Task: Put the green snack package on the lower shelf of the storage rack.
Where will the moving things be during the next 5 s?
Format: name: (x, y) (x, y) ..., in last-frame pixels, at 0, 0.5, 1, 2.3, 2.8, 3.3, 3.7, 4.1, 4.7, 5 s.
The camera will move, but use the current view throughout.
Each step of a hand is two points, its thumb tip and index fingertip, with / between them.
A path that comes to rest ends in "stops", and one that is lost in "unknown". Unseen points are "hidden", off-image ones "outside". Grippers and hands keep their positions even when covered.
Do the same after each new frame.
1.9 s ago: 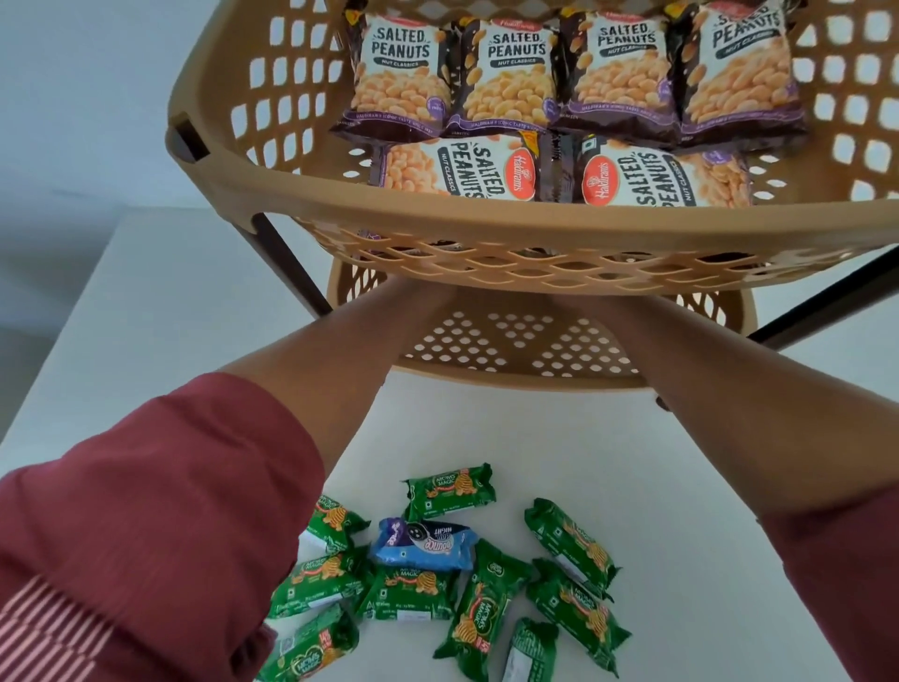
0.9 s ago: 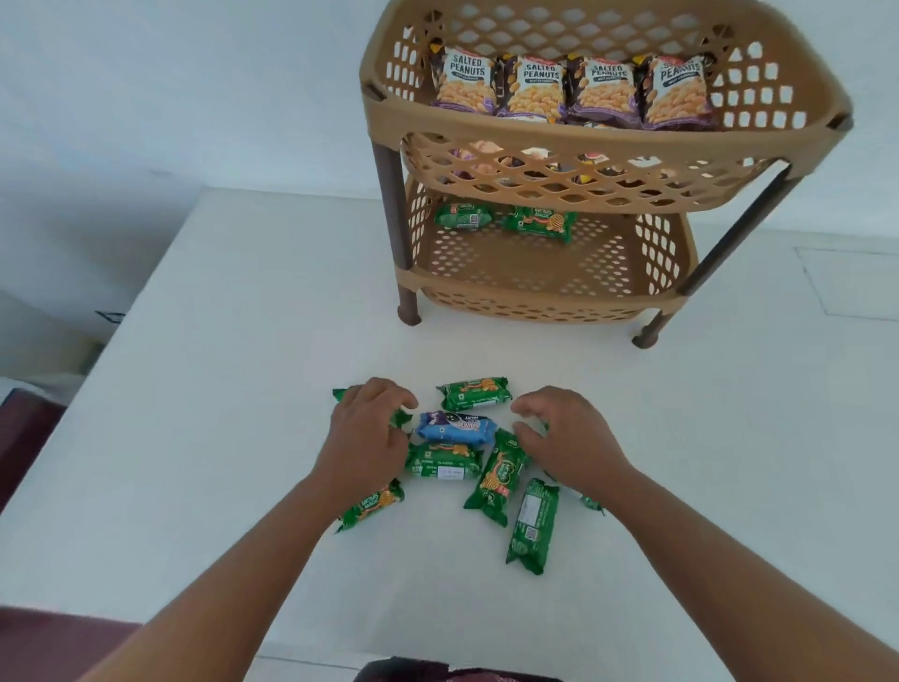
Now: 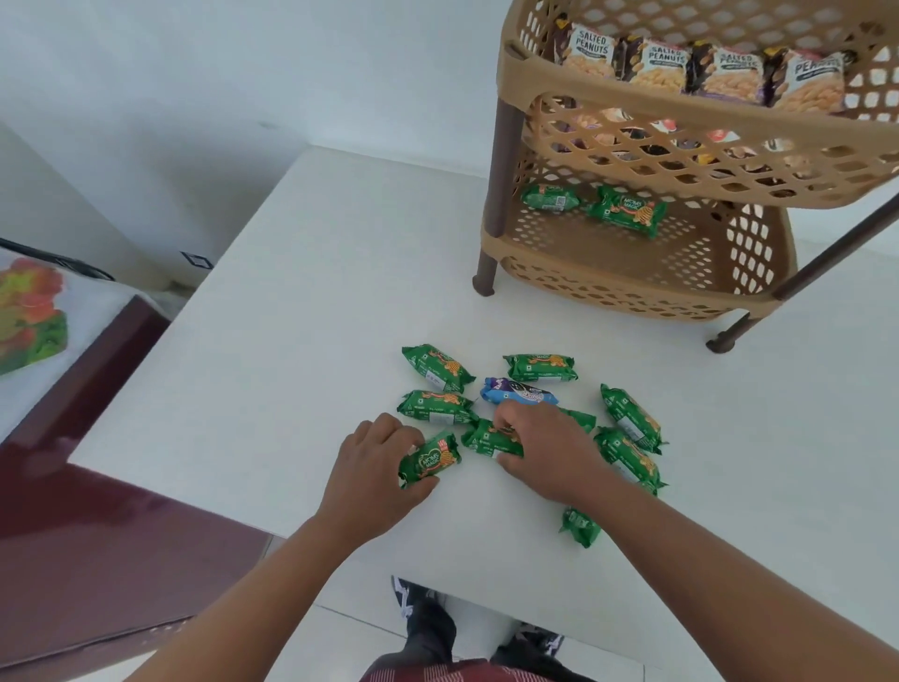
green snack package: (428, 458) (437, 476) (528, 450) (565, 238) (563, 232) (561, 226) (540, 220) stops
green snack package: (492, 440) (519, 436) (634, 430) (678, 234) (688, 232) (697, 230) (704, 229) stops
green snack package: (437, 408) (437, 408) (437, 408) (437, 408) (437, 408) (437, 408) (437, 408) (437, 408) (438, 428) (430, 432)
blue cookie package: (517, 394) (517, 394) (517, 394) (517, 394) (517, 394) (517, 394) (517, 394) (517, 394) (500, 411) (493, 418)
left hand: (433, 482)/(419, 449) (456, 499)/(442, 470) (553, 479)/(547, 444) (552, 242)/(572, 220) unknown
right hand: (497, 450)/(495, 424) (528, 463)/(525, 408) (630, 460)/(628, 411) (694, 263)/(695, 227) unknown

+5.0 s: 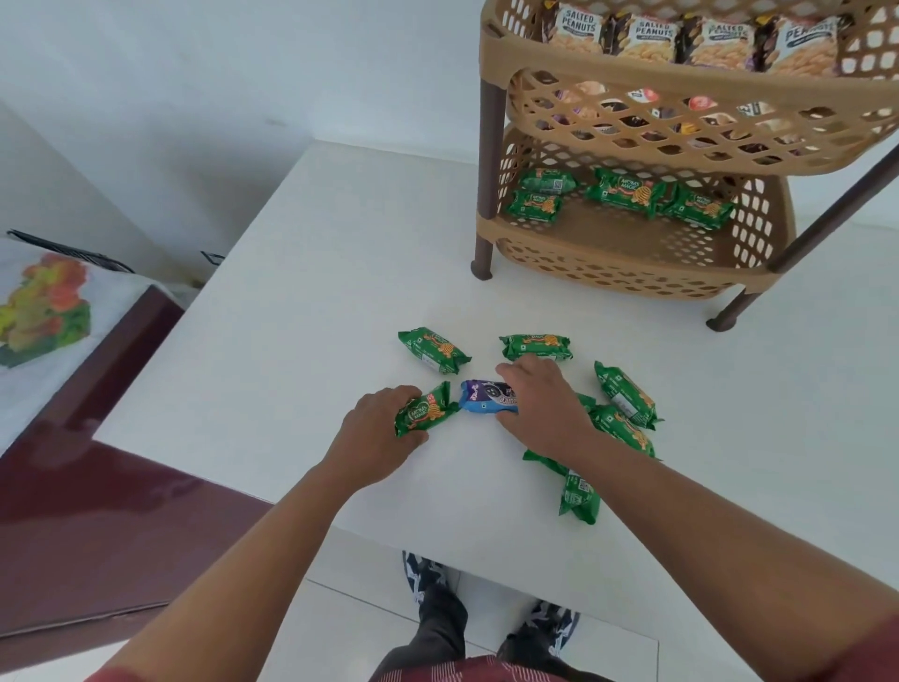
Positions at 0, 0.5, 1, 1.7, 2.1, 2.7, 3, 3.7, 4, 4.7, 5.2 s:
green snack package: (426, 409) (429, 405) (436, 408) (518, 267) (598, 194) (615, 216) (619, 218) (605, 217) stops
blue cookie package: (489, 397) (493, 394) (511, 353) (627, 258) (696, 220) (660, 228) (662, 229) (672, 227) stops
green snack package: (535, 346) (535, 346) (535, 346) (535, 346) (535, 346) (535, 346) (535, 346) (535, 346) (535, 346) (522, 381) (530, 356)
green snack package: (627, 394) (627, 394) (627, 394) (627, 394) (627, 394) (627, 394) (627, 394) (627, 394) (627, 394) (637, 402) (684, 364)
left hand: (423, 431)/(417, 394) (424, 429)/(422, 391) (433, 432)/(430, 398) (517, 292)/(519, 246) (585, 219)/(603, 176) (596, 224)/(621, 191) (599, 225)/(614, 195) (552, 312)/(562, 290) (534, 360)/(540, 327) (513, 405)/(513, 368) (525, 374)/(518, 328)
right hand: (502, 409)/(501, 373) (502, 412)/(501, 375) (496, 380)/(522, 355) (630, 254)/(664, 234) (685, 235)/(715, 199) (683, 236)/(687, 218) (673, 236)/(694, 202) (683, 287)/(666, 278) (632, 378)/(639, 364) (641, 423)/(642, 375) (685, 350)/(698, 346)

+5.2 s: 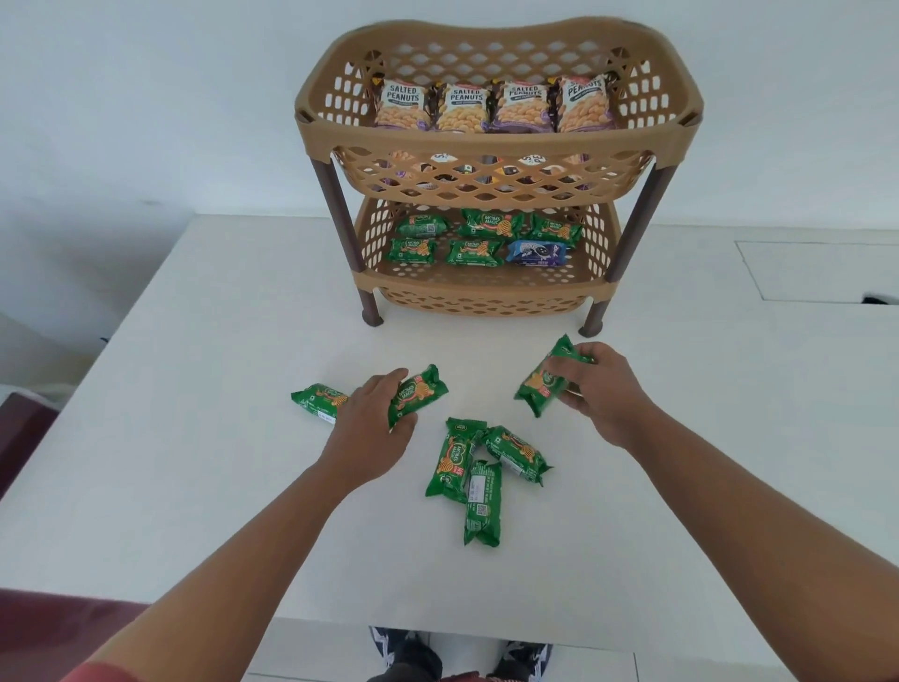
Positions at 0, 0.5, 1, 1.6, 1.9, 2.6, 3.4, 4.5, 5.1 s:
green snack package: (416, 394) (431, 276) (435, 252) (427, 276) (425, 283) (411, 273) stops
green snack package: (551, 375) (542, 273) (528, 262) (537, 279) (541, 287) (550, 278) stops
green snack package: (517, 454) (517, 454) (517, 454) (517, 454) (517, 454) (517, 454) (516, 428) (468, 275) (466, 281)
left hand: (412, 413)/(401, 370) (414, 299)/(426, 256) (417, 270)/(426, 242) (408, 268)/(416, 263) (405, 275)/(413, 272) (432, 341)/(433, 331) (419, 463)/(419, 439) (352, 472)/(325, 422) (352, 471)/(325, 418)
right hand: (547, 364)/(560, 357) (534, 285)/(560, 269) (539, 263)/(537, 244) (565, 274)/(557, 267) (570, 280)/(558, 278) (516, 320)/(501, 307) (517, 452)/(513, 420) (479, 292)/(471, 262) (474, 276)/(470, 254)

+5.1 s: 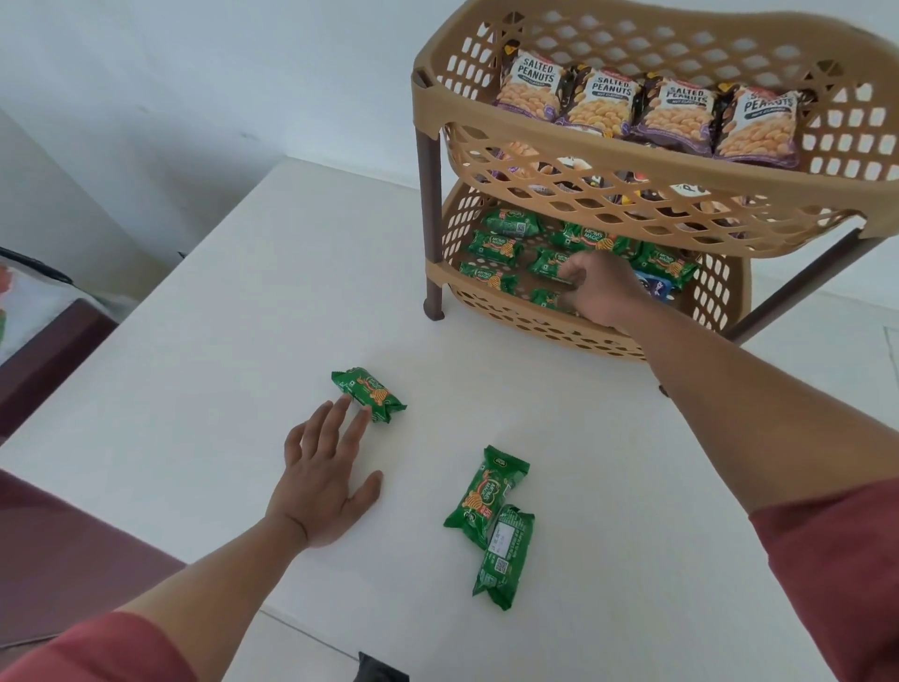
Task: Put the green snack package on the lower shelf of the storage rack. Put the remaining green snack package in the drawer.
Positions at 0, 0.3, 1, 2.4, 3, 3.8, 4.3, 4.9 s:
green snack package: (503, 555) (503, 555) (494, 576) (306, 480) (230, 425) (212, 429) stops
green snack package: (486, 495) (486, 495) (482, 497) (300, 439) (249, 427) (181, 411) (170, 422) (170, 422)
green snack package: (368, 394) (368, 394) (368, 394) (324, 395) (239, 378) (216, 376) (207, 384) (207, 384)
left hand: (373, 472)/(360, 408) (374, 472)/(360, 408) (340, 473)/(309, 420) (250, 502)/(223, 427) (151, 472)/(133, 449) (135, 473)/(118, 447) (117, 511)/(127, 517) (101, 513)/(100, 554)
right hand: (558, 297)/(560, 270) (528, 335)/(518, 328) (459, 532)/(480, 465) (293, 480)/(321, 406) (223, 446)/(243, 392) (216, 450)/(244, 384) (218, 444)/(245, 385) (220, 443)/(247, 386)

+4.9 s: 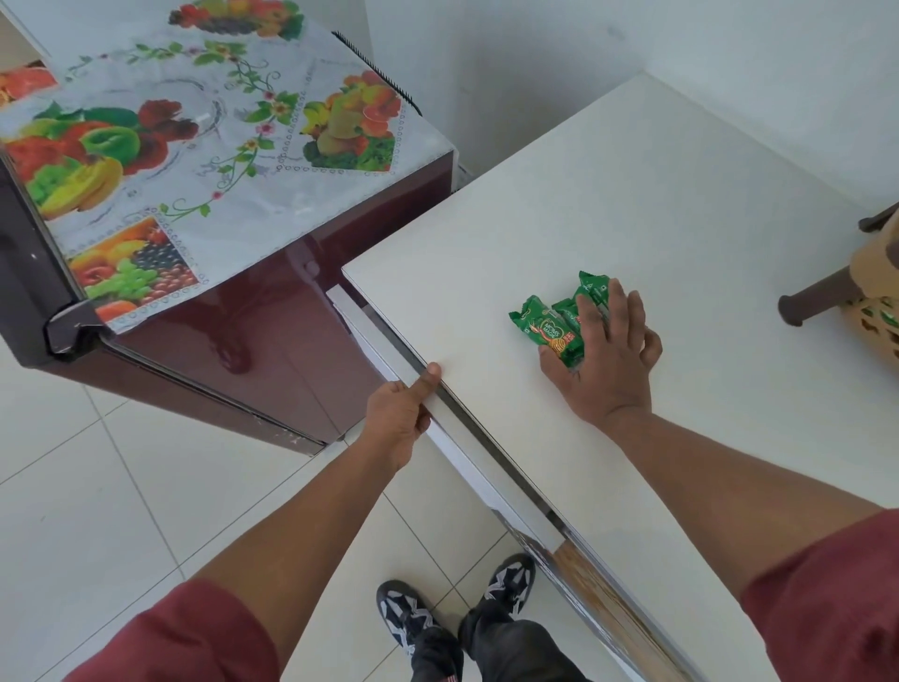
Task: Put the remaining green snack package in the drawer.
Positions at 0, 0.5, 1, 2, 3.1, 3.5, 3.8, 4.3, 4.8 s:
green snack package: (546, 328) (546, 328) (546, 328) (512, 353) (383, 385) (380, 403) (379, 404) (371, 413) (369, 403)
white drawer: (438, 419) (390, 470) (370, 488) stops
left hand: (440, 363)/(408, 394) (355, 394)/(369, 433) (325, 409)/(309, 435) (486, 363)/(507, 329) (348, 384)/(378, 371) (360, 392)/(373, 385) (366, 388)/(376, 386) (353, 400)/(365, 395) (361, 391)/(395, 375)
right hand: (548, 349)/(584, 306) (547, 351)/(583, 306) (549, 350)/(586, 303) (592, 343)/(596, 303) (473, 376)/(460, 332) stops

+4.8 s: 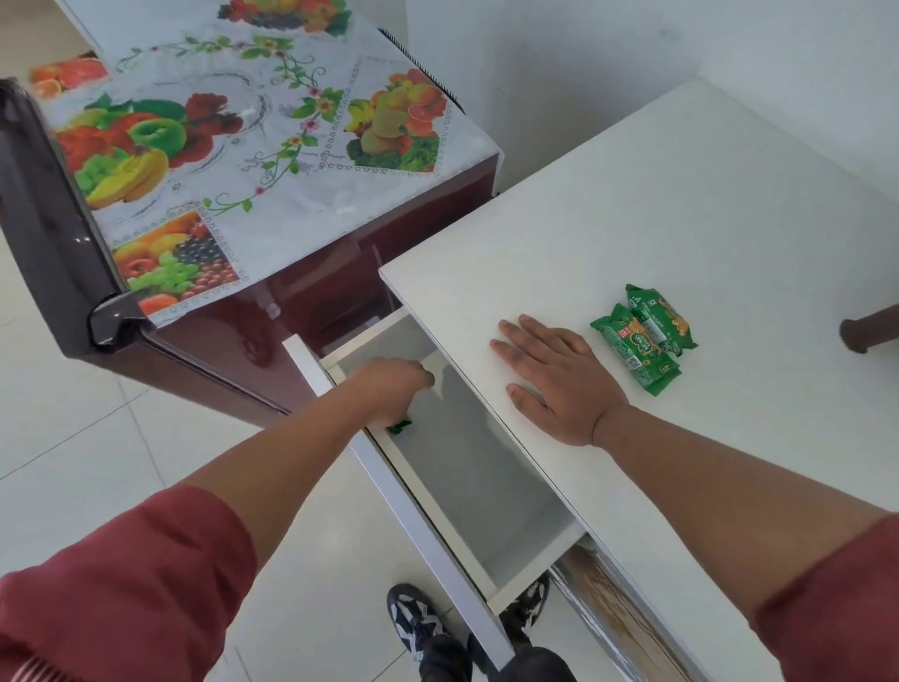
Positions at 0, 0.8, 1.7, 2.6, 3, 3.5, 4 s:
green snack package: (635, 347) (635, 347) (523, 316) (461, 470) (449, 476) (450, 467) (450, 467)
left hand: (391, 395)/(426, 381) (605, 344)/(641, 325) (485, 328)/(499, 303) (436, 443)/(454, 441) (433, 443)/(448, 442) (424, 432)/(451, 431) (578, 324)/(593, 299)
right hand: (515, 383)/(502, 342) (557, 422)/(545, 381) (560, 420)/(547, 380) (559, 419)/(549, 377) stops

